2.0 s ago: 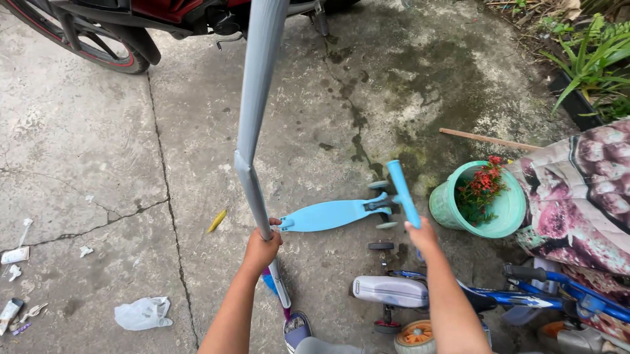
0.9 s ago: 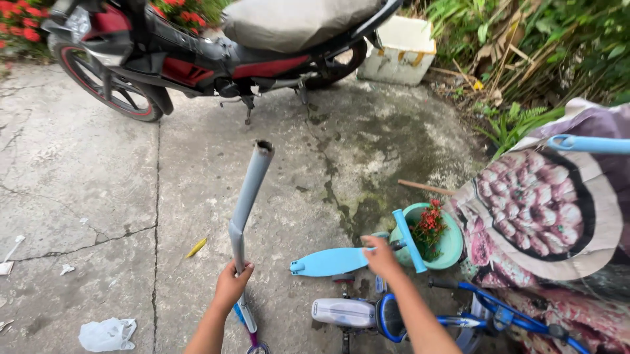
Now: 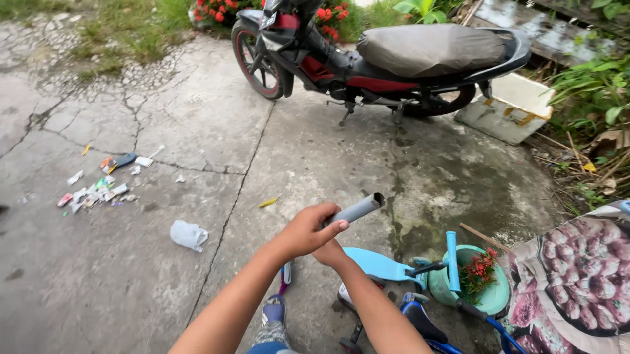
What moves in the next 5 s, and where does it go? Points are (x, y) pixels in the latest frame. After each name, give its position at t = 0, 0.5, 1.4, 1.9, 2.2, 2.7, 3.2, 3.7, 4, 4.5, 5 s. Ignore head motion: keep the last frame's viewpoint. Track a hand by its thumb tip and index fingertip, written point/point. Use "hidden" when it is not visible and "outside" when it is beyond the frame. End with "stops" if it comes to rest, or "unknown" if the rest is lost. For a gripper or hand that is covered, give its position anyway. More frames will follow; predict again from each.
grey-handled broom: (320, 228) (321, 228) (250, 246) (171, 172) (226, 175) (225, 135) (255, 153) (144, 115) outside outside (1, 192)
yellow leaf: (267, 203) (267, 203) (267, 203) (267, 203) (259, 193) (240, 171) (207, 133) (198, 171) (196, 184) stops
left hand: (345, 228)/(343, 220) (351, 228)/(340, 215) (230, 210)/(227, 221) (138, 144)/(136, 153) (187, 130)/(191, 147) (213, 103)/(208, 102) (231, 107)/(233, 118) (130, 82)/(122, 85) outside outside outside
right hand: (299, 242)/(301, 219) (301, 242)/(303, 221) (256, 257)/(268, 260) (177, 199)/(183, 187) (238, 195)/(251, 198) (219, 162)/(221, 158) (263, 180)/(271, 182) (158, 133)/(158, 133) (32, 168)/(33, 167) (15, 274)/(13, 269) (39, 217)/(48, 213)

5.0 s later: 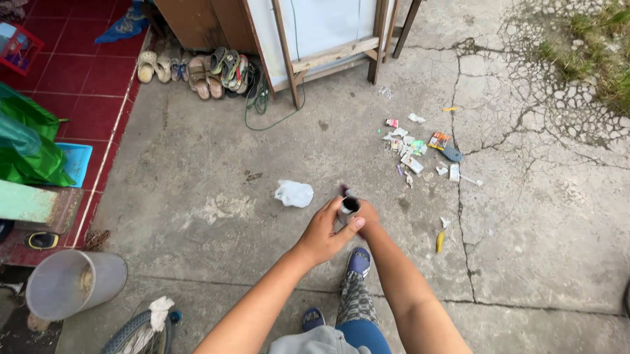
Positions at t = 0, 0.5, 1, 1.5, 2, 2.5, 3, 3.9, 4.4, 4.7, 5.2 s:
grey-handled broom: (348, 211) (346, 123) (344, 126) (349, 105) (298, 27) (326, 53) (394, 33) (399, 2) outside outside (436, 16)
white plastic bag: (293, 194) (293, 194) (293, 194) (368, 127) (372, 114) (372, 114) (400, 83) (426, 68) (441, 59) (492, 149) (492, 149)
pile of paper scraps and wrappers: (408, 148) (408, 148) (408, 148) (408, 148) (408, 148) (408, 148) (434, 42) outside stops
left hand: (362, 222)/(351, 214) (364, 62)/(348, 68) (362, 120)/(347, 116) (354, 79)/(343, 84) outside (344, 12)/(335, 15) outside outside outside outside outside
right hand: (342, 206)/(348, 208) (341, 152)/(343, 144) (322, 128)/(308, 121) (352, 120)/(357, 118) (284, 67)/(287, 60) (317, 74)/(316, 77) (391, 66)/(395, 63) (388, 32)/(383, 38) (406, 11)/(410, 8) outside (424, 43)/(420, 47)

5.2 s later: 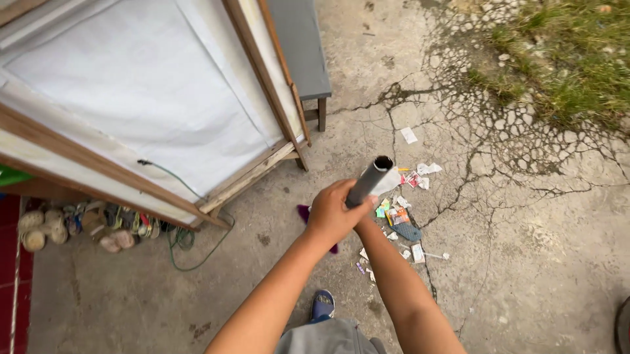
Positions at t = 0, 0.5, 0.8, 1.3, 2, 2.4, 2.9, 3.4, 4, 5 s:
grey-handled broom: (354, 200) (385, 177) (438, 245) outside outside (401, 344) (473, 195) (438, 292) (484, 173) outside
white plastic bag: (390, 180) (390, 180) (390, 180) (390, 180) (390, 180) (390, 180) (555, 237) (528, 227) (515, 209) (541, 226)
pile of paper scraps and wrappers: (398, 206) (400, 228) (426, 245) (426, 245) (426, 245) (426, 245) (479, 191) (444, 168) stops
blue-grey flip-flop sole: (407, 231) (407, 231) (407, 231) (407, 231) (407, 231) (407, 231) (449, 219) (456, 221) stops
left hand: (375, 202)/(363, 194) (422, 187)/(409, 173) (455, 222)/(454, 227) outside outside (448, 353)/(432, 333) (538, 203)/(514, 186) (485, 264)/(472, 264) (537, 140)/(525, 141) outside
right hand: (351, 187)/(346, 190) (382, 180)/(392, 172) (426, 245)/(437, 246) outside outside (379, 329)/(381, 342) (434, 190)/(441, 194) (410, 290)/(411, 304) (451, 176)/(454, 179) outside

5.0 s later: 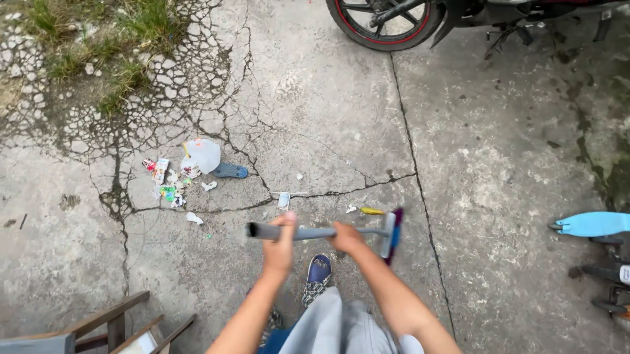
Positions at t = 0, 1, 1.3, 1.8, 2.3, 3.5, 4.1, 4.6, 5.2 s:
grey-handled broom: (327, 233) (339, 210) (348, 212) (188, 202) (261, 156) (314, 78) (416, 112) (406, 69) (558, 118)
blue-grey flip-flop sole: (229, 171) (229, 171) (229, 171) (204, 164) (216, 161) (216, 161) (216, 161) hidden hidden
left hand: (290, 218)/(294, 220) (296, 190)/(300, 199) (327, 194)/(323, 207) (159, 174)/(149, 193) (223, 126)/(224, 146) (358, 10)/(339, 32) (400, 82)/(390, 98) (446, 34)/(438, 29) outside
right hand: (325, 239)/(333, 231) (340, 218)/(349, 212) (349, 216)/(353, 212) (193, 180)/(197, 186) (265, 167)/(278, 162) (284, 99)/(284, 92) (402, 129)/(411, 127) (365, 77)/(364, 79) (484, 117)/(490, 114)

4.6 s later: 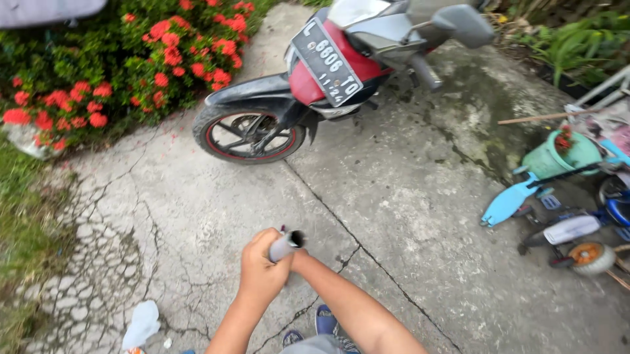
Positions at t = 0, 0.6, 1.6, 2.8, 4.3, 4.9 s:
grey-handled broom: (282, 249) (422, 209) (588, 139) outside outside outside
left hand: (284, 247)/(275, 250) (489, 203)/(473, 201) outside outside outside outside
right hand: (258, 253)/(260, 250) (377, 211)/(379, 206) (540, 146)/(541, 144) (623, 26)/(614, 33) (610, 31)/(611, 34) (619, 18)/(619, 20)

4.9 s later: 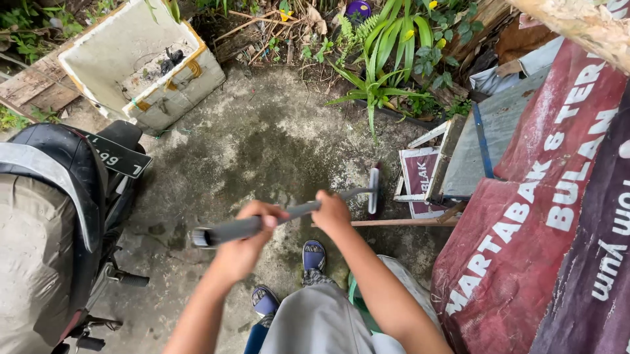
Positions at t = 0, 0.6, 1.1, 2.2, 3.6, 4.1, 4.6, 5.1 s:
grey-handled broom: (307, 208) (273, 210) (248, 210) (202, 217) (179, 208) (185, 180) (137, 284) (185, 227)
left hand: (275, 217)/(276, 221) (203, 217)/(209, 223) (189, 222)/(190, 232) (107, 249)/(121, 252) (107, 224)/(124, 230) (127, 220)/(137, 224) outside (145, 282)/(157, 281)
right hand: (315, 209)/(318, 210) (286, 215)/(292, 211) (263, 215)/(266, 212) (226, 226)/(231, 221) (217, 210)/(216, 205) (220, 173)/(217, 170) (176, 277)/(175, 270) (213, 209)/(210, 206)

